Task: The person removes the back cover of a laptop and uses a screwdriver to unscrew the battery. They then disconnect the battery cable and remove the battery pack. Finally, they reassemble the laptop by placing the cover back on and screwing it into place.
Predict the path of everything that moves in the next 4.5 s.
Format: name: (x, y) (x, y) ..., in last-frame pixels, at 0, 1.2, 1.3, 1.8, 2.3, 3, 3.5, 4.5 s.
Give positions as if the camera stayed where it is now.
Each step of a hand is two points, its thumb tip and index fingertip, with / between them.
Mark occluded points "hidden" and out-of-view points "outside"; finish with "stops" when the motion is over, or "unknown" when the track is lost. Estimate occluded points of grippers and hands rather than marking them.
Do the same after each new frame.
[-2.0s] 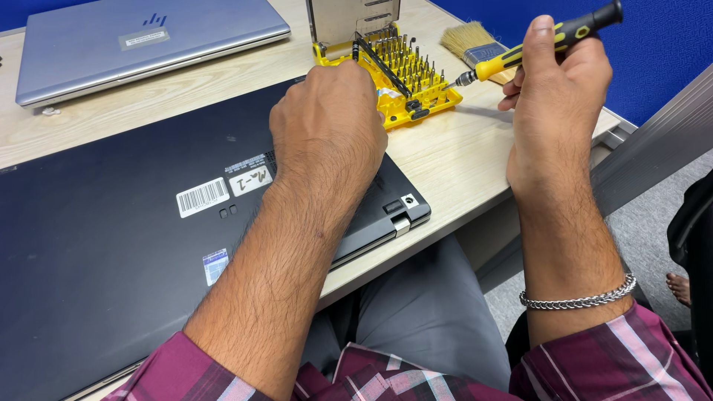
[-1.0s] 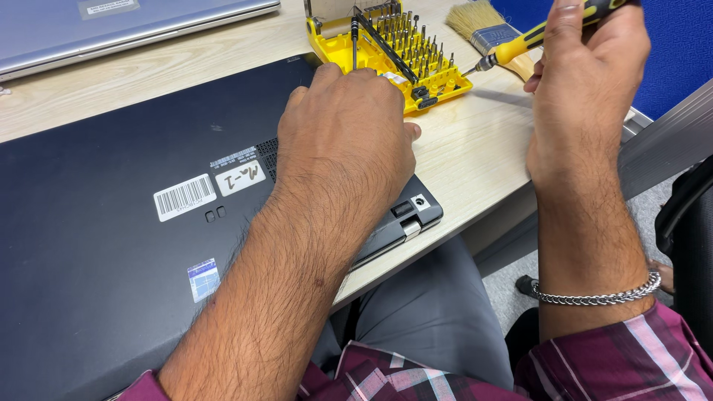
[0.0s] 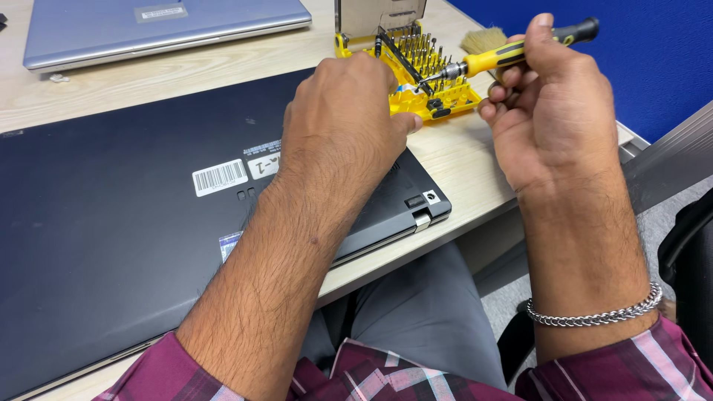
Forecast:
yellow and black screwdriver: (513, 52) (239, 79) (227, 90) (210, 107) (204, 107) (163, 108) outside outside
tiny screw: hidden hidden (135, 173) (138, 181) (140, 181) (125, 180) outside outside
left hand: (414, 124)/(387, 91) (109, 188)/(118, 183) (117, 191)/(118, 181) (131, 195)/(125, 186) (133, 200)/(129, 186) (123, 191)/(120, 183) outside outside
right hand: (548, 13)/(514, 46) (238, 34)/(249, 67) (224, 44)/(233, 71) (188, 72)/(221, 92) (186, 81)/(213, 88) (104, 68)/(180, 95) outside unknown

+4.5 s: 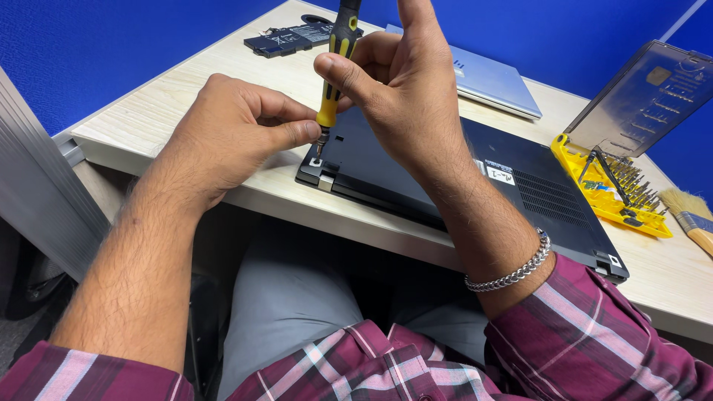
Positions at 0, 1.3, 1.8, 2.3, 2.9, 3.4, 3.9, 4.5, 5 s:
yellow and black screwdriver: (338, 69) (327, 68) (328, 73) (319, 67) (324, 71) (317, 71) (322, 78) (332, 81) (314, 69)
left hand: (314, 134)/(316, 122) (338, 100)/(341, 92) (341, 101)/(348, 93) (321, 93)/(333, 83) (328, 111)/(318, 91) (337, 111)/(318, 98) (333, 120)/(328, 98) (304, 166)/(306, 138) (302, 165)/(308, 151)
right hand: (325, 60)/outside (312, 15)/outside (319, 6)/outside (301, 5)/outside (297, 17)/(354, 8) (273, 5)/outside (287, 0)/outside (330, 50)/outside (311, 43)/outside

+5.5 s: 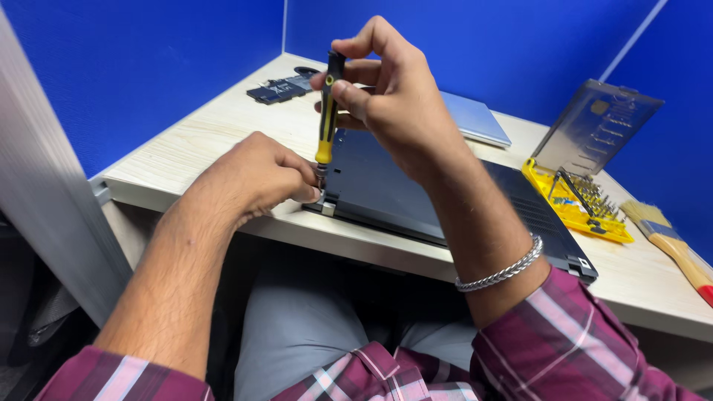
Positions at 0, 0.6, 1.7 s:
right hand: (332, 81)/(339, 54) (290, 97)/(332, 69) (296, 84)/(332, 64)

